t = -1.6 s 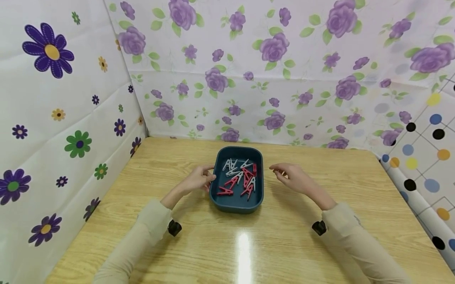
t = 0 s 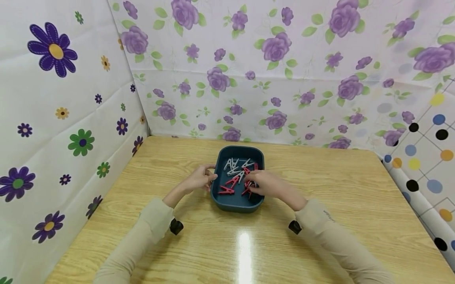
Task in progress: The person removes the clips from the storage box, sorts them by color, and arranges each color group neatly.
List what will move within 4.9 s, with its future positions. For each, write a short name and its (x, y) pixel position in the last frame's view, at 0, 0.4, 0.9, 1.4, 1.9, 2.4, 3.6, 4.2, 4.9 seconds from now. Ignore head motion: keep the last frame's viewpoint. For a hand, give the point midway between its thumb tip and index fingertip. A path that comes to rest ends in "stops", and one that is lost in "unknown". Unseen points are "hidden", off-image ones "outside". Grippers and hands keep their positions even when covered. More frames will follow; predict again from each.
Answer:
red clothespin: (248, 190) (246, 189) (243, 190) (240, 183) (243, 179) (250, 174) (268, 164) (274, 167) (276, 170)
right hand: (242, 184) (241, 186) (239, 192) (239, 189) (241, 176) (247, 175) (263, 165) (269, 168) (271, 171)

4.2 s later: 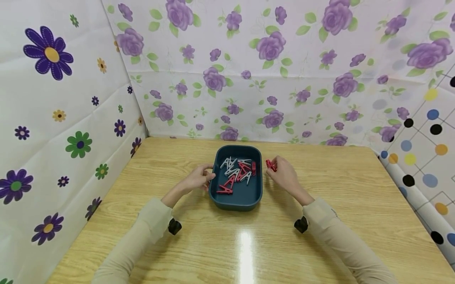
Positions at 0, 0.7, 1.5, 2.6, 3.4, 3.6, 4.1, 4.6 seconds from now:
right hand: (266, 166) (268, 170) (273, 173) (273, 167) (271, 163) (269, 161) (262, 158) (253, 162)

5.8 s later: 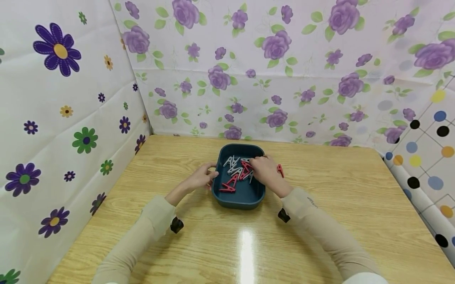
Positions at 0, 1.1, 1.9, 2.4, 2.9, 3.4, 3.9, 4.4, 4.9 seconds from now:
red clothespin: hidden hidden hidden (247, 170) (245, 168) (245, 167) (243, 164) (239, 160) (244, 154)
right hand: (250, 166) (250, 166) (247, 161) (245, 166) (243, 168) (244, 171) (242, 166) (240, 161) (243, 158)

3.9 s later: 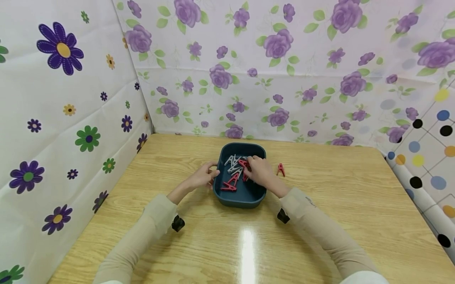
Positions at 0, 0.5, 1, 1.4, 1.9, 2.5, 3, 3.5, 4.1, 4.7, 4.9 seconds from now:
red clothespin: (244, 163) (241, 159) (246, 154) (252, 152) (261, 151) (275, 154) (284, 159) (292, 166) (291, 169) stops
right hand: (243, 165) (241, 160) (245, 157) (250, 155) (260, 154) (271, 157) (280, 162) (286, 171) stops

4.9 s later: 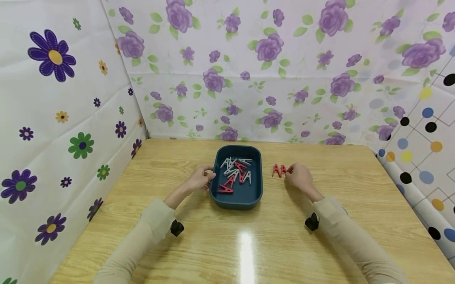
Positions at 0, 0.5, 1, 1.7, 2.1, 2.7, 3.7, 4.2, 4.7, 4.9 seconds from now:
right hand: (283, 173) (282, 165) (273, 160) (265, 159) (259, 160) (248, 162) (242, 164) (240, 165) (241, 170) (240, 170)

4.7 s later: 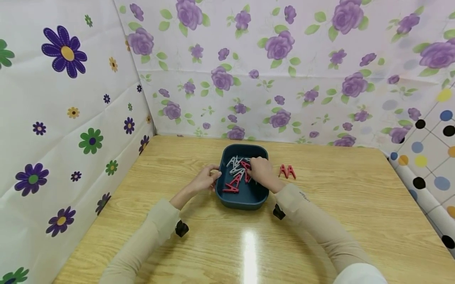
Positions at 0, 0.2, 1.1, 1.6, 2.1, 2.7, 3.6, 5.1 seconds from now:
red clothespin: (245, 166) (245, 165) (245, 164) (243, 159) (243, 157) (245, 157) (252, 154) (268, 157)
right hand: (247, 170) (247, 170) (247, 169) (244, 163) (245, 160) (247, 161) (254, 158) (268, 161)

